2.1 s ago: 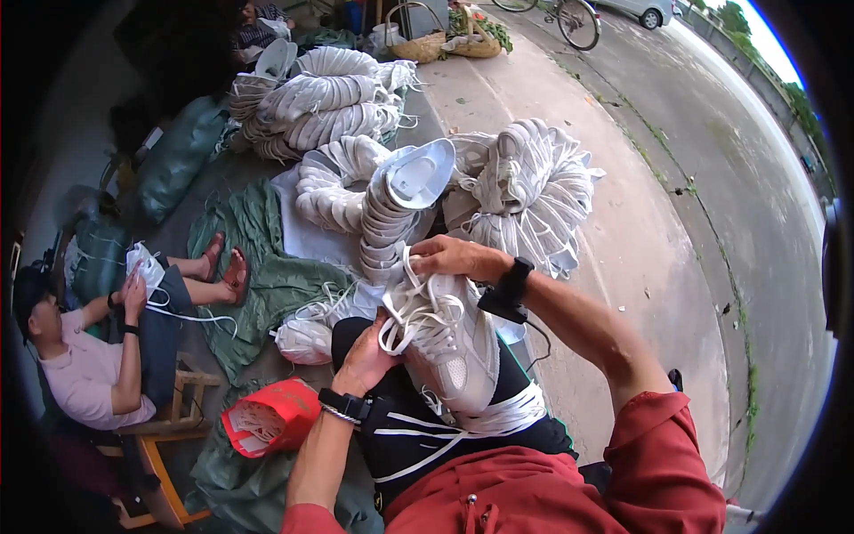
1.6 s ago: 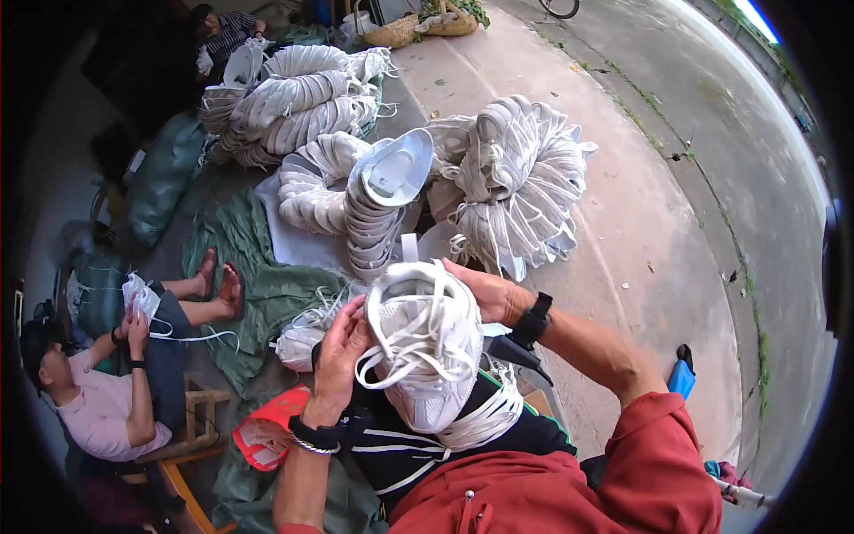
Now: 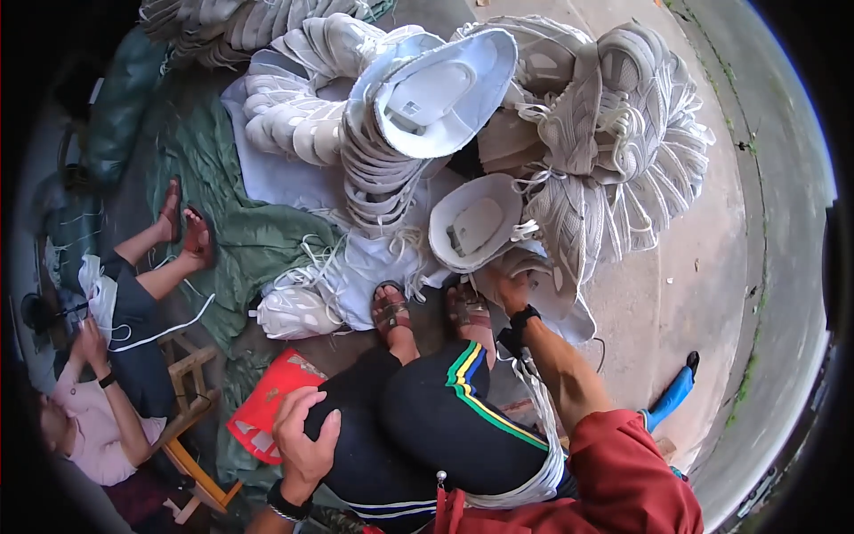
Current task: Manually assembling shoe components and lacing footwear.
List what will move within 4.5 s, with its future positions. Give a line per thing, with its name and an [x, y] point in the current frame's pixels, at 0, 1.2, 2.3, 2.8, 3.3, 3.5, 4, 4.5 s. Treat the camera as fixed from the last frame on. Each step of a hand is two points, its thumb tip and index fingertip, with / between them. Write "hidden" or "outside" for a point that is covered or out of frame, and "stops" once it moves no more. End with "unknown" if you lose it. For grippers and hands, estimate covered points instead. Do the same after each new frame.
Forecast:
stack of laced white shoe uppers: [504, 247] [484, 313] [443, 231] [443, 235] [451, 233] [431, 235] [429, 238] [423, 256]
small bunch of white shoe uppers: [296, 311] [296, 311] [300, 318] [309, 331] [317, 344] [323, 342] [329, 348] [264, 314]
left hand: [333, 416]/[320, 398] [330, 438]/[317, 426] [289, 300]/[271, 306] [294, 320]/[284, 320] [310, 332]/[296, 334] [315, 328]/[303, 329] [319, 332]/[315, 336] [245, 301]/[247, 306]
right hand: [493, 274]/[500, 264] [500, 268]/[519, 232] [454, 252]/[471, 223] [457, 257]/[467, 223] [468, 242]/[478, 210] [455, 234]/[465, 201] [462, 246]/[467, 208] [462, 272]/[457, 243]

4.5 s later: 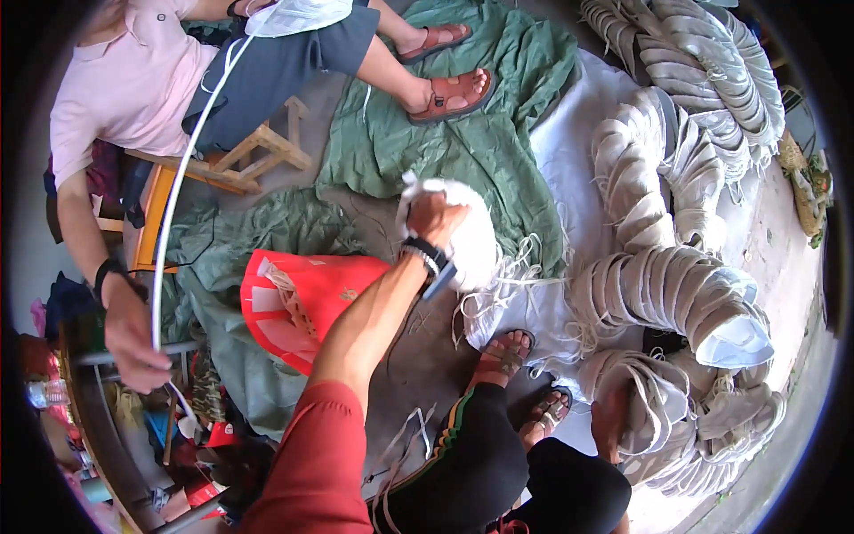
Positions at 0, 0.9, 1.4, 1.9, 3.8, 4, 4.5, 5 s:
stack of laced white shoe uppers: [638, 395] [629, 412] [633, 417] [640, 426] stops
small bunch of white shoe uppers: [451, 232] [476, 185] stops
red bag of strings: [310, 304] [323, 305] [368, 333] [406, 327] stops
green woven sack: [227, 280] [227, 280] [227, 280] [227, 280] [250, 392] [246, 404] [311, 378] [336, 356]
left hand: [464, 208]/[450, 208] [348, 333]/[299, 312] [438, 350]/[427, 355] [316, 349]/[295, 319] outside outside [302, 424]/[289, 401] [337, 418]/[337, 413]
right hand: [594, 403]/[616, 386] [630, 424]/[639, 400] [658, 425]/[665, 411] [662, 424]/[666, 409] [346, 525]/[298, 500] outside/[328, 529] outside/[376, 530] [378, 522]/[381, 515]

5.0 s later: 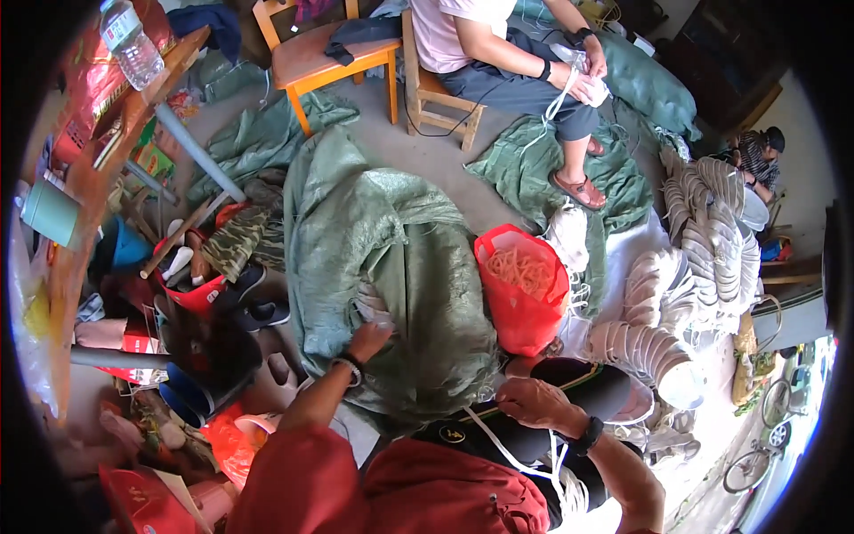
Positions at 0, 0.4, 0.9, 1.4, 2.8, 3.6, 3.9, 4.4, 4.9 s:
green woven sack: [394, 287] [388, 283] [381, 257] [403, 272] [421, 252] [399, 273] [419, 273] stops
bundle of unlaced white shoe uppers: [371, 304] [371, 304] [371, 304] [371, 304] [411, 279] [340, 271] [333, 290] [445, 354] [437, 317]
left hand: [389, 335]/[379, 333] [433, 317]/[421, 323] [507, 326]/[505, 326] [436, 324]/[435, 320] [433, 331]/[430, 323] [266, 260]/[293, 254] [229, 291]/[267, 273] [361, 289]/[394, 290] [351, 342]/[346, 312]
right hand: [506, 404]/[503, 401] [510, 384]/[509, 381] [494, 304]/[494, 315] [507, 325]/[506, 312] [517, 325]/[516, 324] [493, 328]/[501, 315] [474, 330]/[492, 275] [393, 404]/[391, 375] [462, 313]/[469, 282]

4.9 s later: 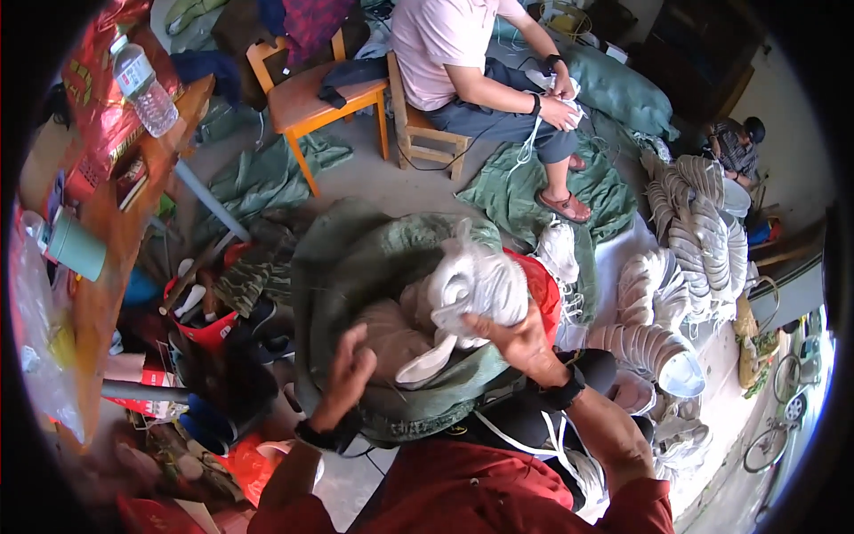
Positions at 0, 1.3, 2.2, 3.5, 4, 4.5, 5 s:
green woven sack: [380, 300] [373, 295] [400, 291] [476, 280] [463, 300] [419, 309] [463, 277]
bundle of unlaced white shoe uppers: [451, 310] [452, 321] [476, 374] [482, 207] stops
left hand: [373, 357]/[367, 332] [368, 348]/[381, 356] [351, 389]/[358, 381] [515, 310]/[497, 311] [485, 365]/[481, 361] [356, 336]/[338, 341] [459, 274]/[444, 300]
right hand: [466, 320]/[470, 296] [479, 319]/[483, 295] [499, 426]/[507, 393] [562, 323]/[551, 327] [503, 336]/[504, 345] [524, 340]/[519, 349] [497, 355]/[503, 319]

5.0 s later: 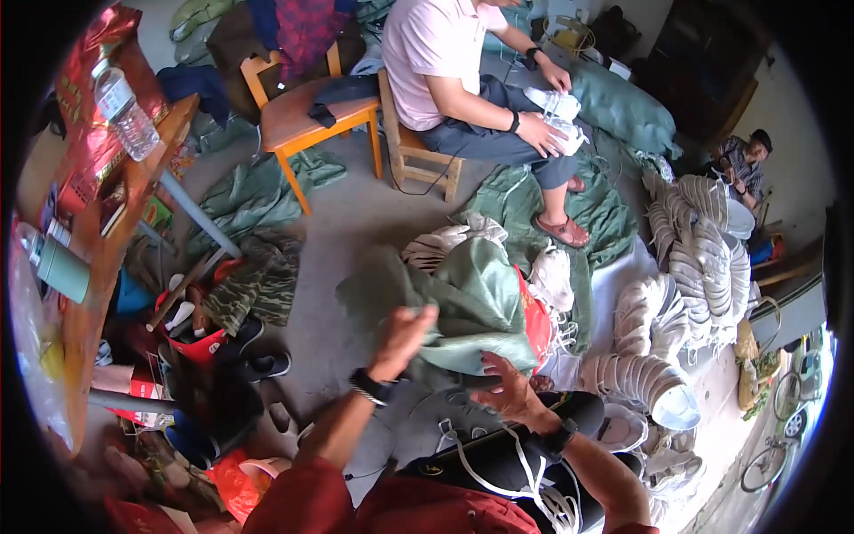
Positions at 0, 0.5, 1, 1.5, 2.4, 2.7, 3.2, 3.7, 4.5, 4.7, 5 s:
green woven sack: [440, 314] [476, 341] [469, 353] [469, 329] [543, 379] [497, 349] [480, 318] [467, 333] [451, 359] [510, 397] [504, 391]
left hand: [434, 312]/[419, 338] [484, 347]/[481, 370] [370, 394]/[389, 395] [354, 345]/[357, 352] [617, 249]/[582, 278] [601, 365]/[591, 366] [472, 384]/[449, 366] [400, 341]/[398, 334] [255, 129]/[283, 123] [484, 280]/[505, 273] [581, 436]/[572, 435]
right hand: [473, 396]/[483, 358] [502, 390]/[511, 380] [489, 409]/[491, 384] [554, 347]/[556, 326] [550, 358]/[570, 309] [566, 353]/[567, 338] [567, 354]/[556, 354] [518, 379]/[517, 369] [481, 397]/[490, 370] [496, 402]/[496, 378] [514, 415]/[506, 401]

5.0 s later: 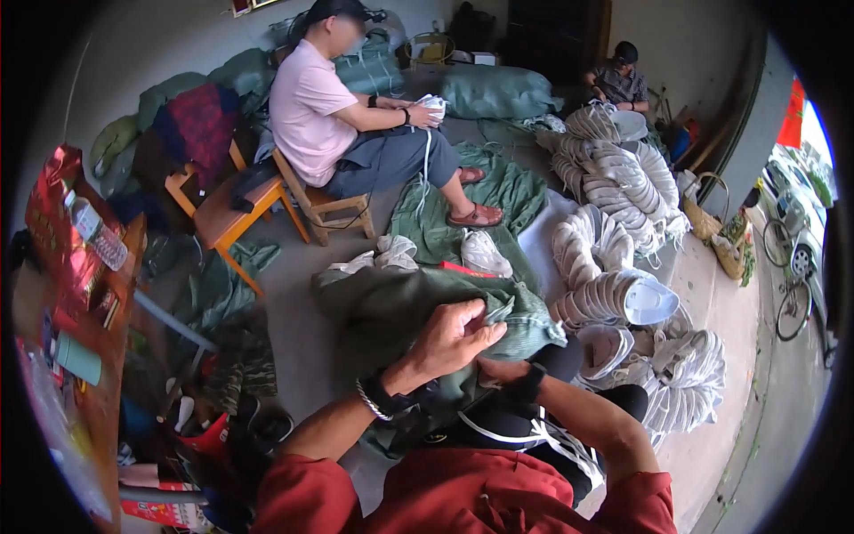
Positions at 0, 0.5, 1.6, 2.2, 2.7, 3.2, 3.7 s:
green woven sack: [434, 334] [419, 359] [403, 331] [390, 300] [448, 323] [432, 306] [412, 232]
left hand: [491, 325]/[487, 330] [336, 320]/[329, 332] [324, 199]/[331, 205] [263, 131]/[282, 137] [421, 427]/[406, 388] [287, 302]/[294, 294] [205, 21]/[211, 19]
right hand: [467, 360]/[462, 356] [514, 387]/[506, 385] [535, 347]/[520, 335] [533, 258]/[524, 247] [574, 245]/[570, 232] [577, 231]/[567, 218] [573, 235]/[555, 222]

